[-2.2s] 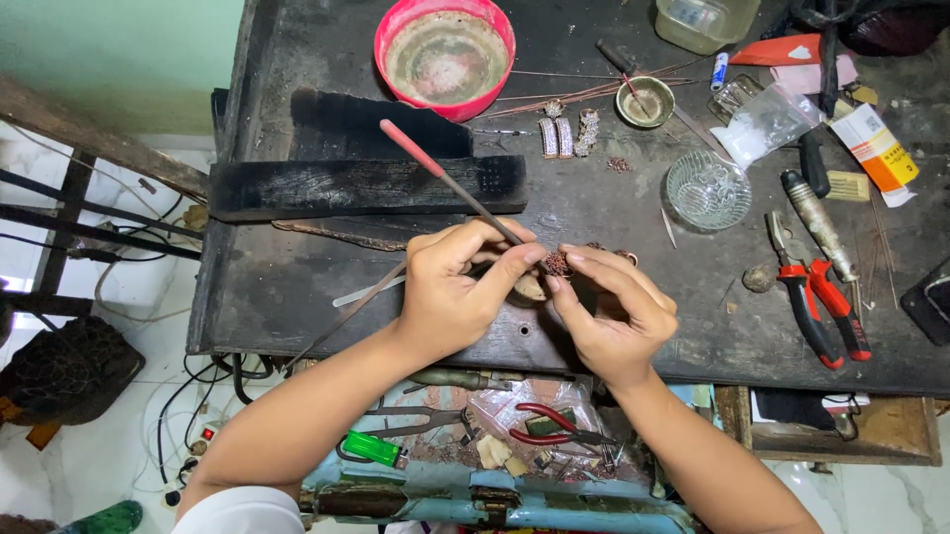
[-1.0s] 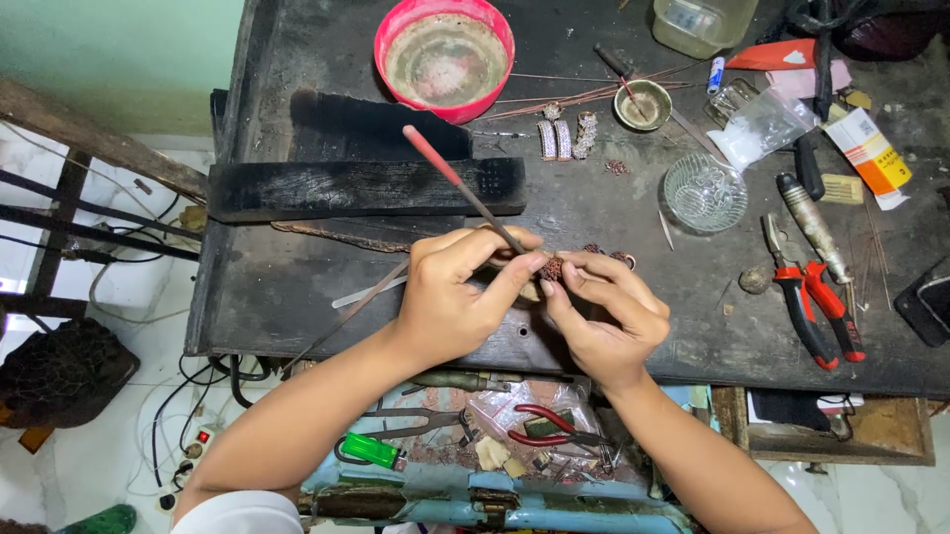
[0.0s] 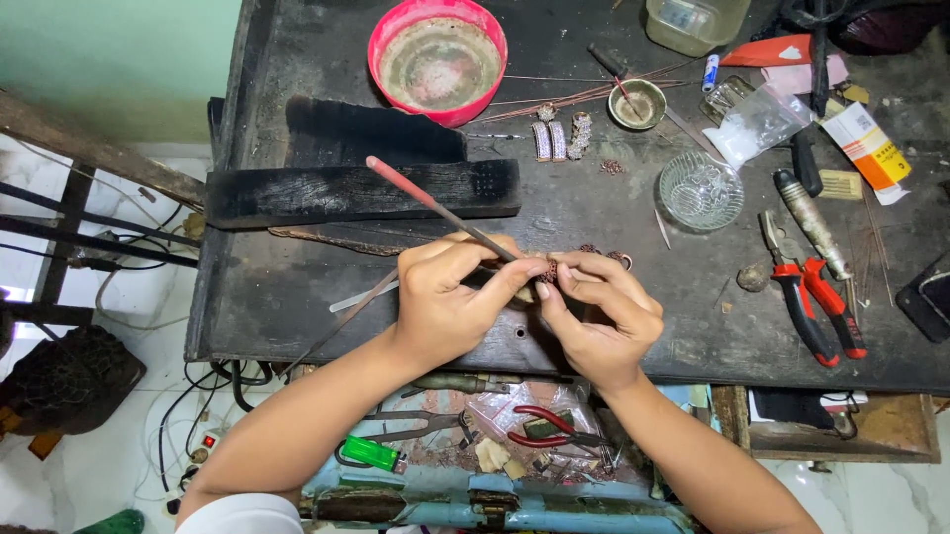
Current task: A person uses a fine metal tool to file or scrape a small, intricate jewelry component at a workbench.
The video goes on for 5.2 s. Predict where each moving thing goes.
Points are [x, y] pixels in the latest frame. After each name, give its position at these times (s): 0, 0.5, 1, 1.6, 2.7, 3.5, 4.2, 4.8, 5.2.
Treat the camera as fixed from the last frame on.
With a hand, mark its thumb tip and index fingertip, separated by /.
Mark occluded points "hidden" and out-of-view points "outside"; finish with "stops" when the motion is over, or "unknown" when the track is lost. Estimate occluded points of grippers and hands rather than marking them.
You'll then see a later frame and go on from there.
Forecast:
thin metal file with red handle: [450, 217] [449, 225] [451, 207] [452, 213] [413, 241] [428, 217] [435, 250] stops
left hand: [542, 258]/[529, 259] [537, 254]/[532, 261] [538, 250]/[521, 258] [539, 250]/[526, 256] [511, 256]/[508, 250] [514, 258]/[513, 256] [523, 268]/[517, 273] stops

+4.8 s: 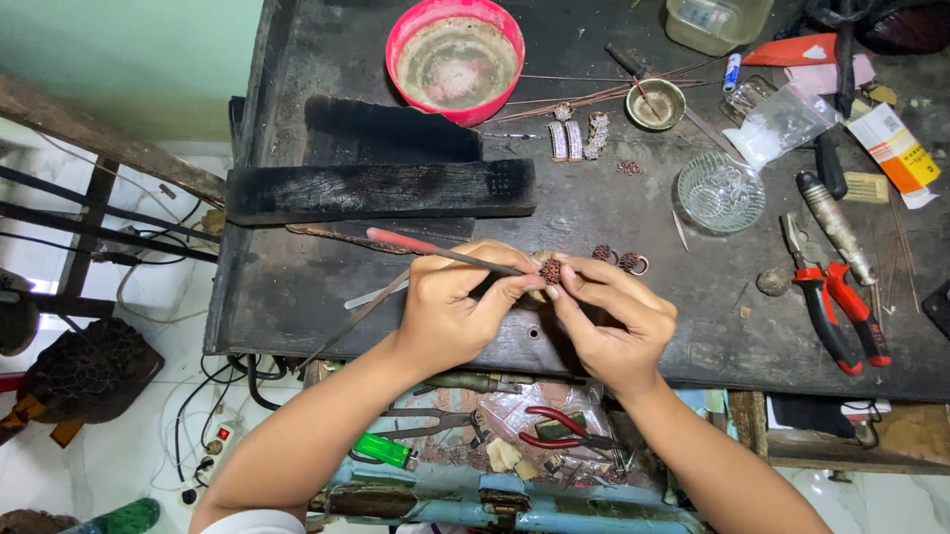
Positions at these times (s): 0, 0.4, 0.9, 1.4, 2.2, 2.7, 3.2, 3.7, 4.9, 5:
thin metal file with red handle: [454, 255] [451, 256] [447, 223] [445, 217] [446, 219] [448, 221] [437, 211] [444, 212] [456, 252] [456, 251]
left hand: [538, 269]/[531, 278] [534, 268]/[531, 279] [532, 261]/[529, 259] [527, 257]/[526, 254] [525, 256]/[531, 252] [526, 258]/[533, 253] [516, 252]/[519, 246] [522, 257]/[526, 251] [538, 271]/[543, 269] [536, 273]/[541, 270]

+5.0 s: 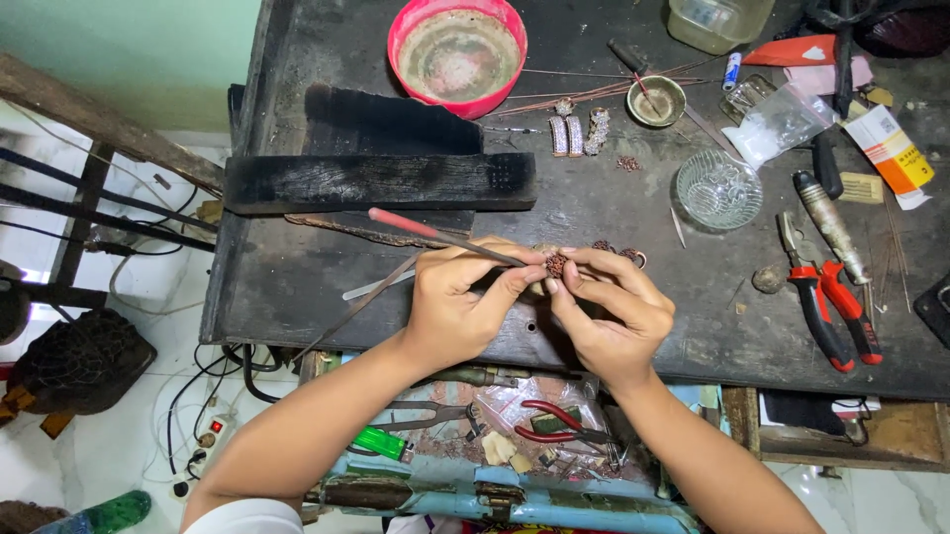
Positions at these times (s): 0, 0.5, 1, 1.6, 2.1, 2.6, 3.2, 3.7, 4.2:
thin metal file with red handle: [457, 242] [459, 249] [451, 207] [447, 196] [444, 208] [446, 214] [457, 219] [458, 230] [457, 238]
left hand: [537, 265]/[542, 262] [538, 264]/[541, 267] [532, 249]/[529, 248] [522, 244]/[524, 244] [526, 248]/[525, 248] [531, 251]/[530, 253] [532, 256]/[536, 260] [533, 261]/[538, 261] [536, 263]/[538, 264]

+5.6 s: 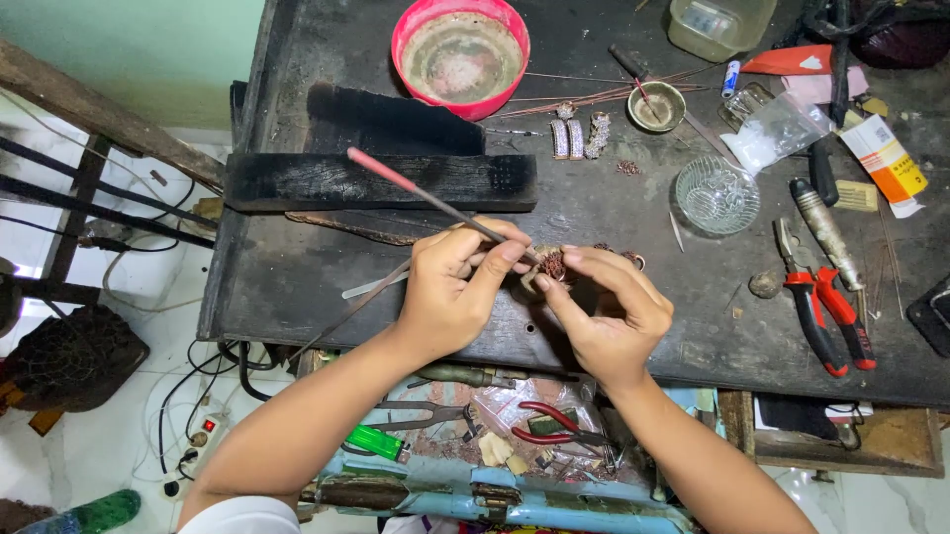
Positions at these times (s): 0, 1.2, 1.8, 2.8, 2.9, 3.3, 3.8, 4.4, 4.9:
thin metal file with red handle: [441, 206] [437, 274] [450, 290] [440, 267] [433, 258] [448, 272] [446, 264] [457, 270] [452, 281]
left hand: [514, 242]/[526, 236] [537, 280]/[533, 281] [547, 280]/[545, 282] [533, 266]/[535, 275] [526, 264]/[525, 270] [536, 270]/[535, 275] [534, 268]/[532, 273] [542, 276]/[535, 284] [544, 274]/[537, 282]
right hand: [544, 273]/[566, 262] [564, 286]/[581, 276] [564, 283]/[578, 274] [559, 282]/[581, 271] [558, 279]/[576, 272] [552, 278]/[570, 271] [556, 278]/[571, 267] [555, 282]/[569, 278] [557, 281]/[571, 277]

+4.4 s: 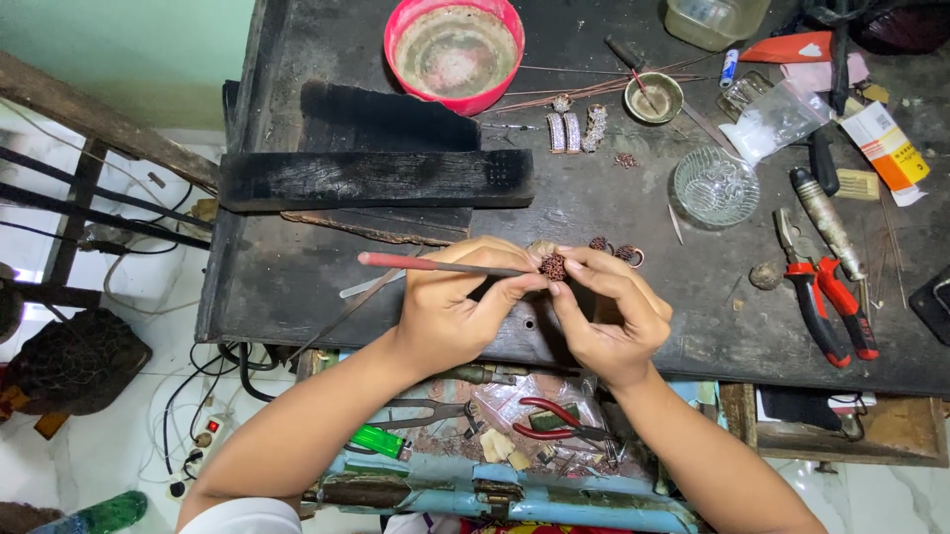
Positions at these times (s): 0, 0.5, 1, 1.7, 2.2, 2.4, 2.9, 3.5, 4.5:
thin metal file with red handle: [451, 267] [447, 278] [449, 284] [436, 249] [439, 249] [440, 256] [416, 223] [432, 224] [449, 252]
left hand: [538, 271]/[531, 279] [540, 269]/[533, 277] [540, 270]/[525, 281] [529, 255]/[526, 275] [530, 254]/[525, 274] [533, 257]/[525, 277] [509, 245]/[509, 256] [520, 249]/[522, 257] [526, 262]/[537, 266]

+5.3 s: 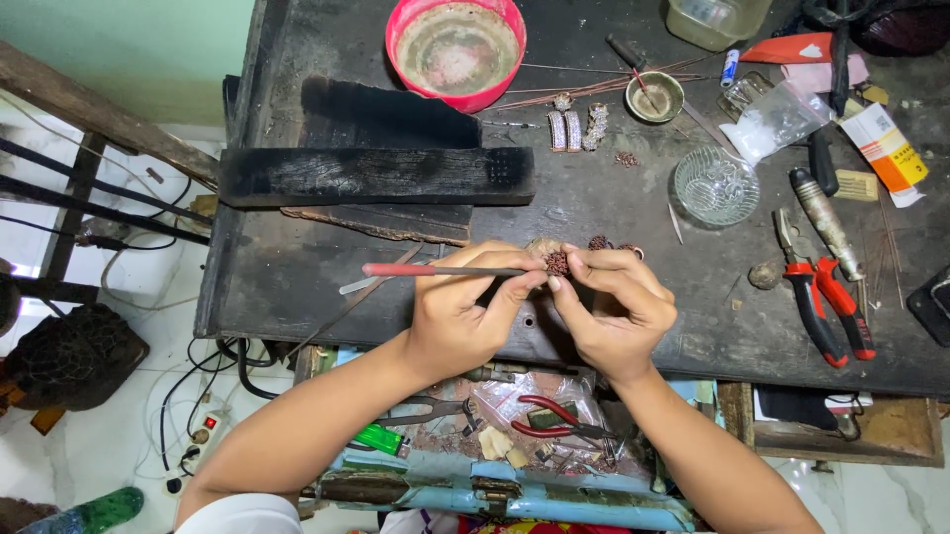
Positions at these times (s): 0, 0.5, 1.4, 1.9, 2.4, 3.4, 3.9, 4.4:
thin metal file with red handle: [454, 270] [418, 224] [424, 262] [436, 259] [455, 240] [457, 270] [453, 262] [441, 218]
left hand: [541, 267]/[540, 271] [506, 241]/[506, 250] [526, 257]/[528, 263] [527, 259]/[529, 266] [534, 253]/[528, 263] [546, 261]/[529, 275] [544, 259]/[535, 273] [528, 242]/[525, 249]
right hand: [554, 274]/[570, 269] [555, 273]/[584, 251] [552, 277]/[586, 264] [551, 271]/[571, 264] [547, 270]/[559, 264] stops

